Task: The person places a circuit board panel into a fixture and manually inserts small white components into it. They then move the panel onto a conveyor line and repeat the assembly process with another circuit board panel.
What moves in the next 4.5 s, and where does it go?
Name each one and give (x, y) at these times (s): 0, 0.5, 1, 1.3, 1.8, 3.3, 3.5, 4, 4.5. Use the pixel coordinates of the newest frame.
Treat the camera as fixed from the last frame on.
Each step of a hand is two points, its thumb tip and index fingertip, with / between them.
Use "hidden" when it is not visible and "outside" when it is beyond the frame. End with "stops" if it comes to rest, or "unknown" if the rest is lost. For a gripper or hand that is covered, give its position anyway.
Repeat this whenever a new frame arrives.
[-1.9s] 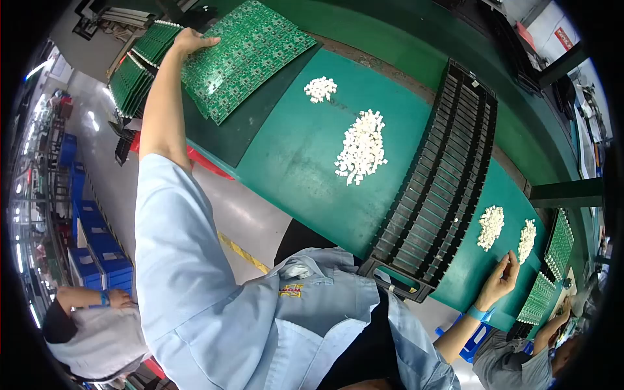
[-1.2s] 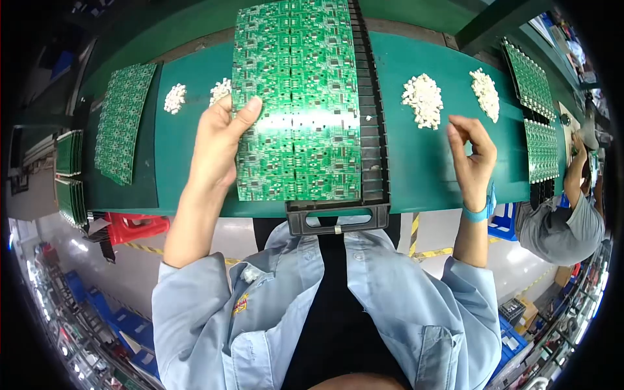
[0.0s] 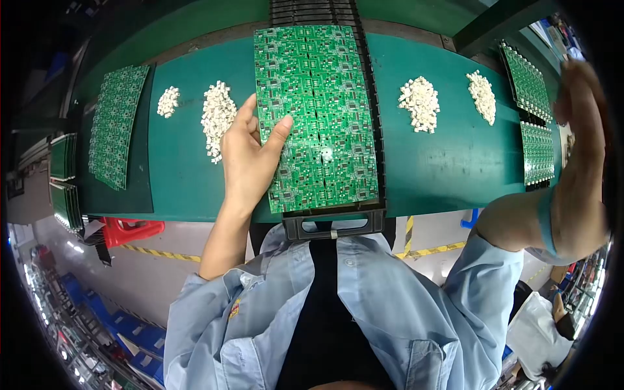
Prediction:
small white connector: hidden (359, 13) (353, 23) (351, 28) stops
small white connector: hidden hidden hidden (220, 69) (228, 64) (263, 42) (265, 42) (263, 43) (260, 44)
left hand: (280, 126)/(256, 107) (201, 84)/(201, 81) (212, 80)/(211, 78) (214, 72)/(217, 70) (222, 66)/(227, 60) (250, 42)/(257, 36) (250, 43)/(259, 37) (246, 44)/(253, 38) (222, 88)/(223, 84)
right hand: (523, 50)/(519, 22) (357, 15)/(352, 15) (356, 23)/(351, 22) (359, 28)/(352, 24) (362, 26)/(352, 24) (408, 88)/(411, 84) (409, 93)/(411, 89) (411, 84)/(410, 81) (376, 39)/(370, 36)

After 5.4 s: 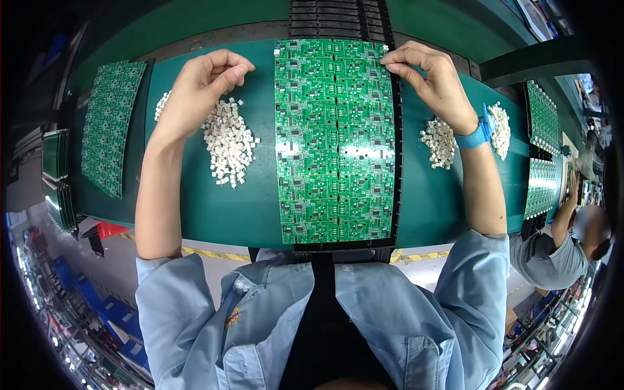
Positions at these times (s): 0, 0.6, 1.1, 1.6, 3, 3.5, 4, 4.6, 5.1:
small white connector: (248, 68) (253, 66) (277, 64) (278, 69) stops
small white connector: hidden hidden hidden hidden hidden (246, 82) (254, 83) (262, 87) (264, 88)
left hand: (242, 71)/(249, 74) (248, 70)/(253, 66) (268, 68)/(272, 64) (272, 71)/(273, 70) (236, 104)/(235, 101) (243, 84)/(248, 86) (250, 86)/(254, 83) (260, 92)/(263, 88) (261, 95)/(265, 88)
right hand: (392, 68)/(387, 62) (392, 69)/(388, 62) (429, 129)/(430, 126) (434, 125)/(429, 123) (397, 87)/(391, 77) (397, 90)/(395, 83) (400, 89)/(399, 83) (397, 84)/(400, 81) (397, 84)/(398, 80)

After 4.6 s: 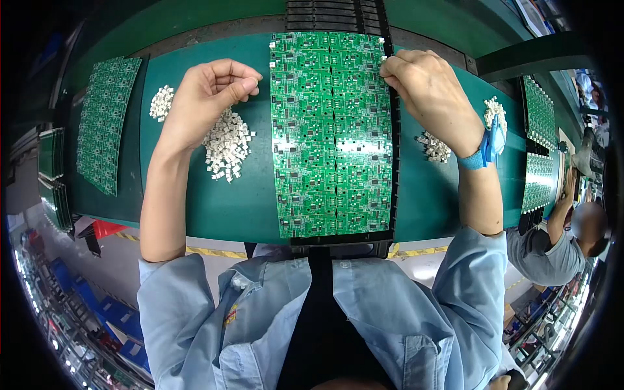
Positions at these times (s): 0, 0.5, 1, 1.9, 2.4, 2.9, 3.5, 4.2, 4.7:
small white connector: (383, 76) (382, 75) (384, 77) (368, 93) (355, 105) (378, 72) (386, 66) (389, 74) (385, 76)
small white connector: (257, 80) (260, 81) (260, 82) (260, 84) hidden hidden hidden (318, 181) (302, 161)
right hand: (393, 76)/(396, 73) (394, 76)/(394, 72) (395, 79)/(392, 72) (389, 69)/(386, 65) (363, 109)/(356, 102) (382, 88)/(379, 80) (386, 78)/(385, 72) (396, 75)/(390, 77) (391, 79)/(388, 74)

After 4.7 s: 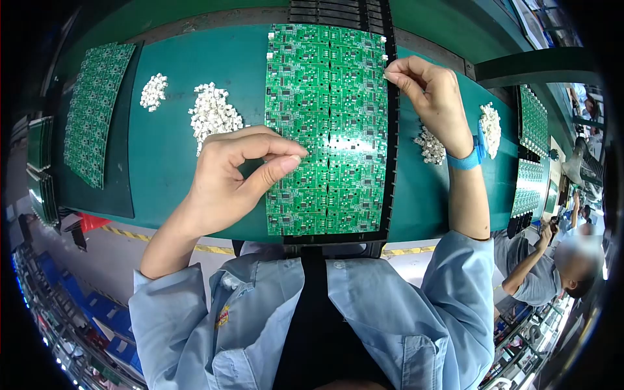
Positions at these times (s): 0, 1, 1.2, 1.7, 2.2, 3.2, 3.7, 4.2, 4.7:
small white connector: (301, 157) (266, 71) (268, 74) (267, 76) stops
small white connector: hidden hidden hidden hidden hidden (239, 83) (245, 86) (264, 95) (266, 101)
left hand: (293, 168)/(300, 155) (260, 73)/(265, 72) (263, 76)/(266, 73) (262, 77)/(263, 74) (221, 85)/(221, 82) (231, 88)/(232, 85) (241, 88)/(250, 80) (256, 101)/(260, 96) (260, 103)/(264, 99)
right hand: (393, 78)/(390, 73) (402, 78)/(398, 71) (400, 79)/(396, 70) (397, 79)/(395, 72) (394, 81)/(394, 76) (393, 84)/(389, 79) (429, 117)/(429, 115) (429, 119)/(432, 119) (426, 123)/(427, 120)

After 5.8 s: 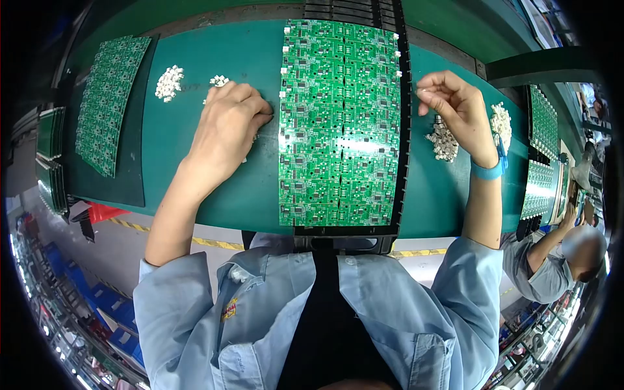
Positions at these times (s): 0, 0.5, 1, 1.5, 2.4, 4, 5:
small white connector: (418, 90) (410, 92) (410, 90) (410, 91) (400, 91) (399, 89) (401, 96)
left hand: (260, 118)/(265, 112) (265, 114)/(269, 105) (269, 113)/(268, 110) (259, 106)/(265, 100) (263, 95)/(266, 93) unknown
right hand: (421, 100)/(418, 95) (416, 96)/(409, 86) (414, 97)/(408, 91) (413, 96)/(407, 91) (405, 95)/(404, 92) (403, 94)/(408, 96) (424, 100)/(423, 95)

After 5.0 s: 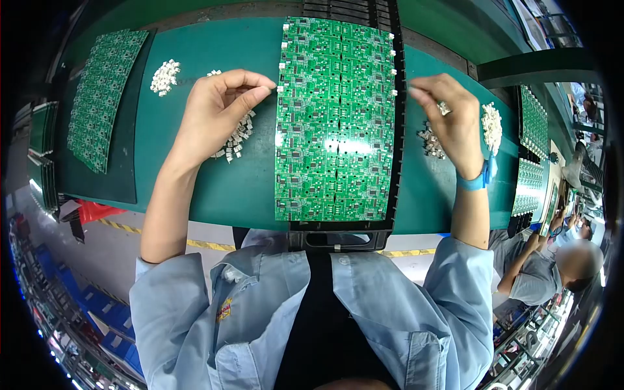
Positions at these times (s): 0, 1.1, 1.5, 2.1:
small white connector: (272, 89) (281, 111) stops
small white connector: hidden (426, 105) (417, 103) (399, 115)
left hand: (266, 94)/(272, 87) (268, 115)/(274, 108) (269, 118)/(275, 112) (248, 121)/(248, 114)
right hand: (417, 96)/(416, 91) (431, 110)/(431, 109) (421, 105)/(417, 101) (406, 119)/(402, 109)

